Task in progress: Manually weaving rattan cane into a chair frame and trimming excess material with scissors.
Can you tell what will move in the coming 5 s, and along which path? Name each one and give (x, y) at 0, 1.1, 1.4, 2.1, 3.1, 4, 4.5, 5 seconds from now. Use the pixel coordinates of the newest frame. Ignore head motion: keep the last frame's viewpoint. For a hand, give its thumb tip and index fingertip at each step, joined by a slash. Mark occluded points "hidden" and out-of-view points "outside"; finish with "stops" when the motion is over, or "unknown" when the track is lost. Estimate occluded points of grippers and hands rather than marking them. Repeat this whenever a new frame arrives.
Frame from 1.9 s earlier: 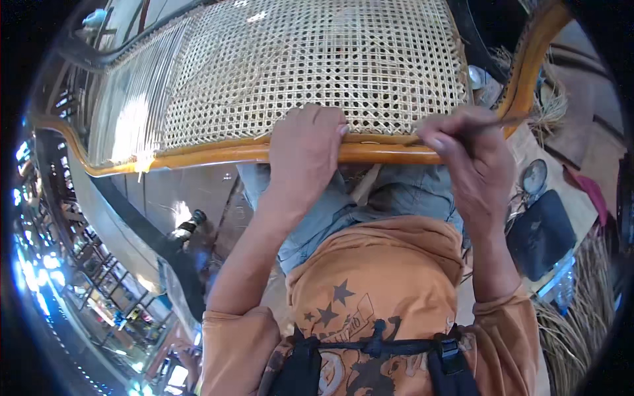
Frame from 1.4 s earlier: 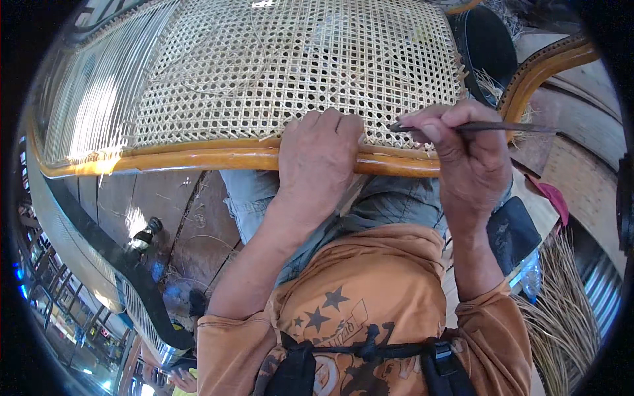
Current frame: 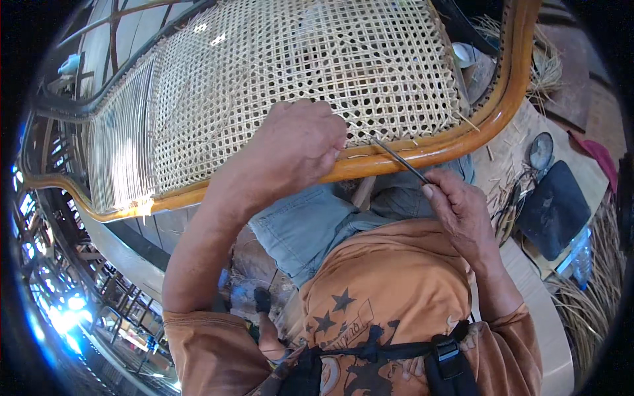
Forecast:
thin metal awl: (408, 165) (420, 174) (426, 168) (387, 126) (396, 127) (358, 129) (403, 137) (441, 145)
left hand: (333, 148)/(330, 141) (330, 131)/(320, 126) (326, 149)/(310, 142) (271, 138)/(264, 137) (341, 189)/(330, 147) (342, 188)/(330, 146) (353, 180)/(328, 131) (348, 181)/(338, 157)
right hand: (427, 192)/(427, 181) (440, 203)/(438, 189) (445, 202)/(445, 188) (348, 150)/(350, 140) (404, 126)/(435, 117) (367, 114)/(386, 96) (428, 69)/(385, 28) (458, 172)/(453, 152)

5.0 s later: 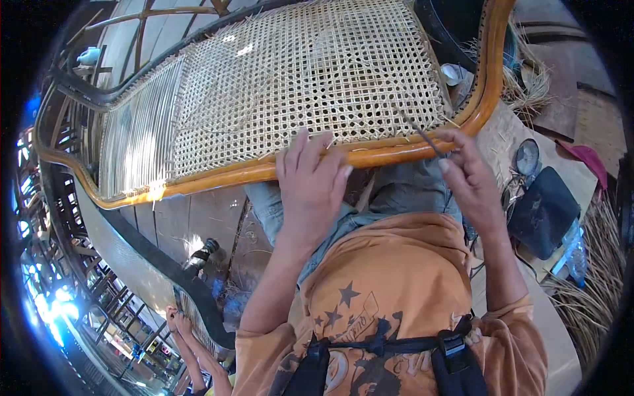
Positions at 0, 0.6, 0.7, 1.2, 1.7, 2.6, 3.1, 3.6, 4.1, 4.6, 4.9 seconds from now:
thin metal awl: (428, 142) (387, 102) (385, 98) (380, 93) (380, 129) (372, 156) hidden hidden hidden hidden hidden
left hand: (350, 175)/(342, 153) (353, 204)/(357, 182) (359, 215)/(362, 200) (361, 206)/(359, 198) (317, 181)/(318, 170) (329, 144)/(332, 135) (323, 150)/(320, 141) (273, 118)/(275, 113) (255, 114)/(264, 108) (268, 147)/(274, 130) (274, 180)/(252, 155)
right hand: (443, 162)/(439, 148) (399, 128)/(395, 110) (383, 116)/(381, 104) (349, 118)/(355, 110) (403, 146)/(395, 132) (388, 167)/(395, 168) (466, 207)/(468, 204) (458, 91)/(461, 85) (460, 99)/(460, 92) (479, 101)/(474, 98) (513, 69)/(502, 55)

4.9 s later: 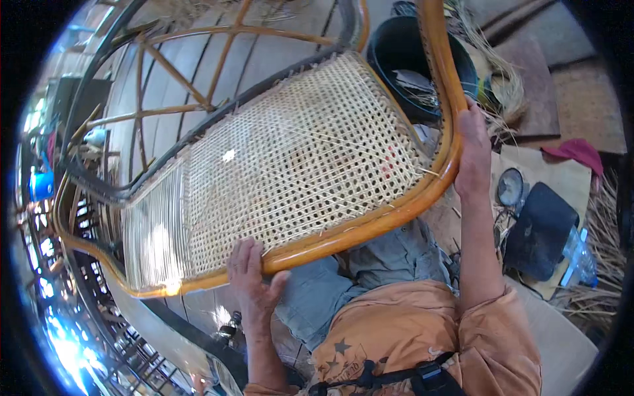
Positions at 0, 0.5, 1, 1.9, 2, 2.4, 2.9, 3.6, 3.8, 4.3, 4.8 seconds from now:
wooden chair frame with woven cane panel: (258, 178) (257, 177) (254, 170) (259, 169) (257, 170) (266, 166) (246, 146) (226, 162) (235, 168) (252, 185) (268, 204)
knife with dark wrapped handle: hidden hidden (460, 258) (460, 258) (460, 258) (458, 259) (456, 260) (477, 255) stops
left hand: (272, 263)/(250, 243) (285, 272)/(259, 247) (291, 252)/(264, 237) (286, 246)/(264, 222) (287, 245)/(263, 225) (295, 243)/(262, 227) (272, 241)/(243, 225) (244, 255)/(217, 239) (251, 256)/(222, 242) (253, 269)/(219, 262) (280, 282)/(230, 272)
right hand: (472, 112)/(461, 97) (425, 105)/(428, 85) (483, 114)/(475, 113) (485, 223)/(482, 224) (480, 228)/(479, 227) (480, 226)/(482, 222) (462, 276)/(472, 266) (473, 277)/(484, 267) (444, 291)/(452, 281) (453, 225)/(454, 215) (379, 161)/(385, 154)

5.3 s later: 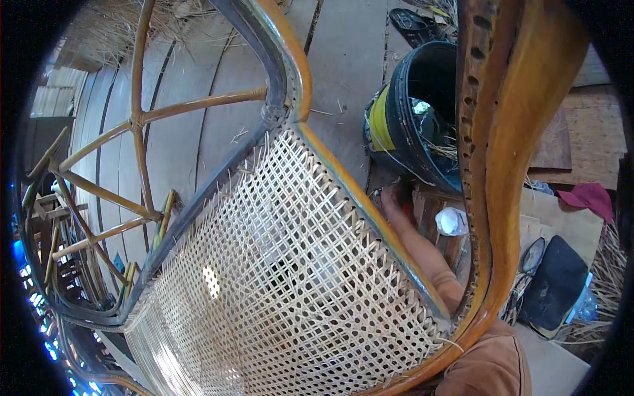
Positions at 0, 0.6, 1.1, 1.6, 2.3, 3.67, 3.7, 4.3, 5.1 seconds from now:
wooden chair frame with woven cane panel: (263, 307) (256, 302) (248, 275) (238, 294) (246, 308) (249, 312) stops
left hand: outside outside outside (296, 395)/outside outside (339, 361)/(344, 357) (339, 361)/(344, 357) (341, 369)/(334, 362) (337, 364)/(343, 360)
right hand: (378, 181)/(389, 171) (385, 188)/(391, 183) (400, 246)/(397, 237) (450, 223)/(449, 218) (466, 221)/(461, 213) (391, 363)/(398, 350) (390, 363)/(397, 350) (396, 367)/(401, 354) (389, 362)/(388, 357)

